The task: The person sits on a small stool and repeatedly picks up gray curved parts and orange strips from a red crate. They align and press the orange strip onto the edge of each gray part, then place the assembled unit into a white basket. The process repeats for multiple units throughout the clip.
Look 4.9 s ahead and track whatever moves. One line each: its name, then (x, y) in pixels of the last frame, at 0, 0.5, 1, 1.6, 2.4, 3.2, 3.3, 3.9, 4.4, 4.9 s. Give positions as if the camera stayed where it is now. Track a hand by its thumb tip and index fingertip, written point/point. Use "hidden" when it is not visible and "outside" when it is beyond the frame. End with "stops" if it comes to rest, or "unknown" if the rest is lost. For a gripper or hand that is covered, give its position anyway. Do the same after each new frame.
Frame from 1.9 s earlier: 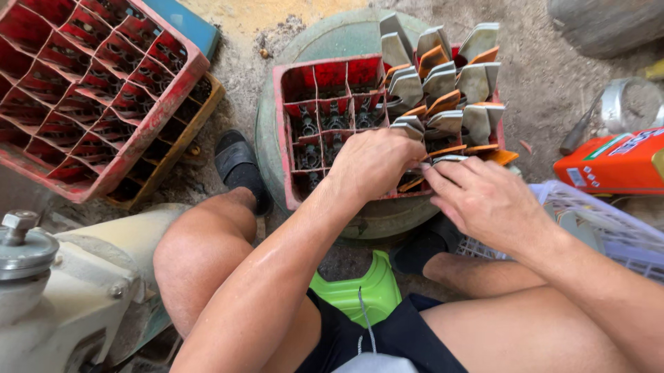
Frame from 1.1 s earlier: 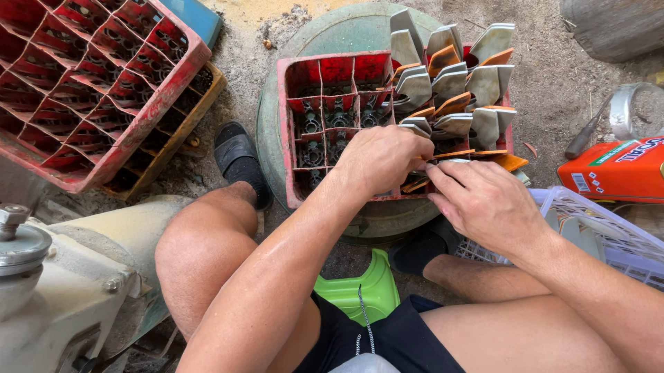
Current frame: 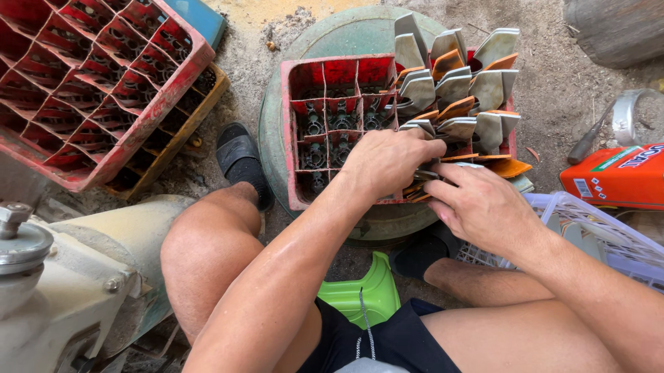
gray curved plate: hidden (453, 165) (450, 186) (462, 146) (507, 141) (504, 142) (502, 142) (509, 150) (523, 168) (518, 169)
orange curved strip: hidden (458, 159) (465, 200) (525, 167) (521, 152) (516, 151) (515, 151) (520, 155) (534, 172) (527, 173)
left hand: (422, 161)/(434, 152) (423, 163)/(429, 159) (426, 150)/(428, 136) (463, 155)/(454, 149) (493, 162)/(489, 141) (492, 167)/(486, 144) (490, 170)/(484, 147) (493, 182)/(488, 170) (501, 188)/(496, 192) (491, 186)/(491, 195)
right hand: (433, 210)/(429, 191) (441, 196)/(436, 187) (494, 194)/(490, 183) (567, 164)/(565, 125) (547, 139)/(521, 84) (544, 138)/(513, 78) (546, 138)/(513, 79) (504, 174)/(568, 41) (531, 161)/(580, 84) (522, 182)/(571, 84)

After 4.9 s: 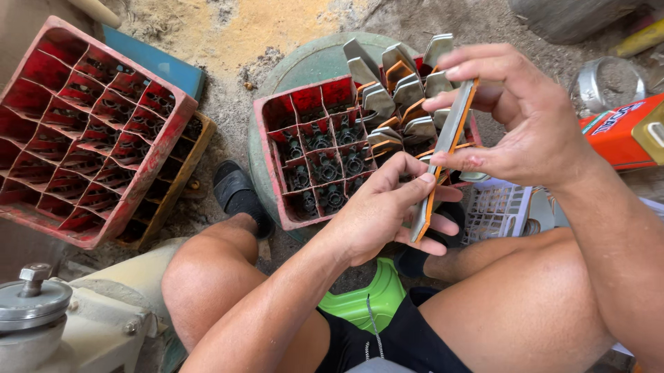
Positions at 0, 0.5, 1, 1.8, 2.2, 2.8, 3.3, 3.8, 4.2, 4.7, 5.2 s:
gray curved plate: (441, 155) (445, 146) (441, 134) (426, 149) (432, 154) (271, 109) (272, 99) (355, 119) (379, 127) stops
orange curved strip: (448, 157) (451, 148) (448, 139) (435, 158) (439, 161) (278, 110) (285, 100) (366, 122) (388, 130) stops
gray curved plate: hidden hidden hidden hidden hidden (395, 169) (398, 138) (446, 110) (406, 120) (394, 130) (396, 134)
left hand: (427, 174)/(432, 182) (428, 181)/(436, 181) (432, 175)/(434, 173) (397, 140)/(420, 194) (406, 154)/(414, 209) (266, 106)/(294, 138) (269, 107)/(316, 109) (362, 130)/(389, 136) (375, 142)/(386, 139) (378, 142)/(385, 139) (381, 143)/(385, 138)
right hand: (442, 166)/(451, 79) (445, 153)/(459, 58) (458, 114)/(443, 64) (495, 83)/(429, 117) (463, 30)/(445, 120) (407, 175)/(399, 152) (399, 107)/(395, 88) (436, 89)/(443, 22) (408, 107)/(405, 47) (394, 115)/(386, 62) (392, 119)/(385, 63)

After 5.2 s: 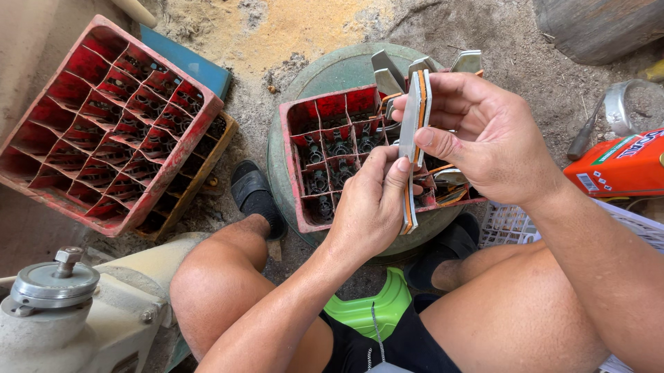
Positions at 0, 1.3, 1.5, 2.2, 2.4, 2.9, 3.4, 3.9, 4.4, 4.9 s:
gray curved plate: (408, 145) (436, 166) (434, 167) (438, 176) (443, 182) (443, 156) (444, 168) (454, 181) (419, 121) (663, 234)
orange curved strip: (417, 151) (443, 168) (441, 169) (442, 178) (447, 184) (451, 159) (452, 173) (461, 184) (424, 123) outside
gray curved plate: (422, 151) (449, 169) (447, 170) (447, 180) (452, 187) (456, 161) (459, 176) (468, 186) (429, 124) outside
left hand: (407, 159)/(410, 154) (432, 187)/(435, 175) (432, 190)/(437, 177) (427, 210)/(434, 205) (428, 214)/(436, 209) (438, 204)/(441, 185) (416, 159)/(443, 206) (427, 169)/(441, 223) (415, 129)/(432, 166) (532, 314)/(534, 251)
right hand: (422, 138)/(418, 83) (435, 171)/(434, 95) (437, 174)/(435, 98) (442, 169)/(457, 116) (447, 179)/(462, 127) (442, 133)/(436, 114) (509, 104)/(449, 144) (457, 59)/(464, 137) (497, 100)/(467, 103) outside

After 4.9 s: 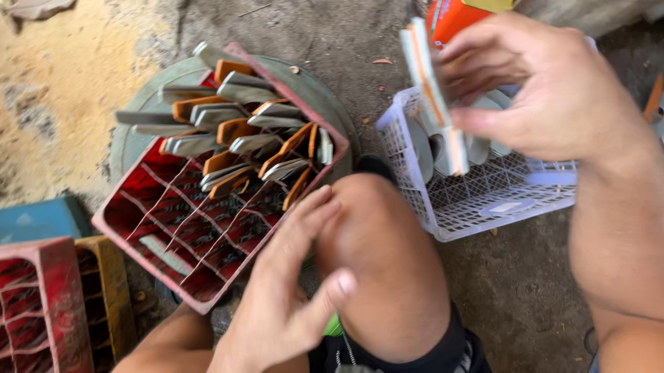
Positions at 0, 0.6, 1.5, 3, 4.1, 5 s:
gray curved plate: (427, 98) (496, 126) (488, 115) hidden hidden hidden
orange curved strip: (435, 97) (495, 130) hidden hidden hidden hidden
gray curved plate: (441, 96) (497, 133) hidden hidden hidden hidden
left hand: (351, 283)/(332, 210) (351, 271)/(329, 210) (369, 270)/(342, 196) (227, 318)/(205, 293) (262, 145)/(264, 145) (263, 150)/(244, 129)
right hand: (454, 124)/(452, 62) (503, 133)/(515, 120) (486, 118)/(505, 92) (283, 211)/(247, 182) (288, 216)/(265, 201) (298, 208)/(283, 196)

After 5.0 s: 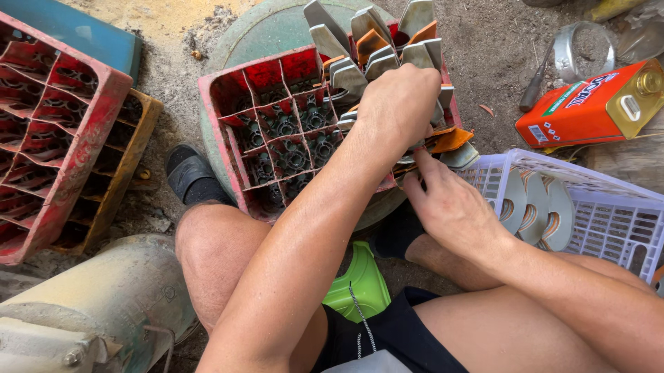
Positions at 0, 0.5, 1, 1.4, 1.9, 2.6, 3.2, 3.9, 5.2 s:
gray curved plate: hidden hidden (484, 160) (421, 142) (350, 109) (368, 112) (384, 130) (389, 129) (401, 144)
orange curved strip: hidden hidden (530, 154) (444, 135) (381, 106) (383, 118) (397, 136) (398, 133) (410, 150)
left hand: (421, 127)/(420, 99) (424, 140)/(408, 124) (457, 185)/(449, 168) (413, 168)/(407, 147) (350, 145)/(333, 97) (369, 144)/(356, 97) (376, 160)/(366, 120) (394, 171)/(397, 163) (368, 145)/(406, 146)
right hand: (421, 195)/(416, 177) (420, 184)/(393, 162) (587, 135)/(579, 102) (464, 73)/(494, 9) (408, 42)/outside (391, 57)/(371, 1) (373, 168)/outside (391, 84)/(365, 63) outside/(414, 86)

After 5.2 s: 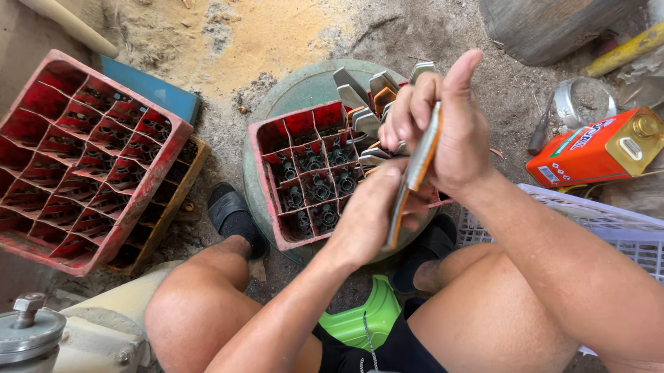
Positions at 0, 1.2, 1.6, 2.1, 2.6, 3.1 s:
gray curved plate: (414, 169) (344, 155) (365, 153) stops
orange curved strip: (421, 174) (350, 156) (371, 154) (377, 155) stops
gray curved plate: hidden (464, 153) (421, 136) (384, 156) stops
left hand: (388, 170)/(418, 173) (352, 170)/(367, 158) (371, 168)/(377, 150) stops
right hand: (470, 67)/(424, 127) (471, 121)/(483, 68) (413, 114)/(413, 64) (380, 122)/(369, 89) (378, 120)/(366, 90) (369, 125)/(363, 93)

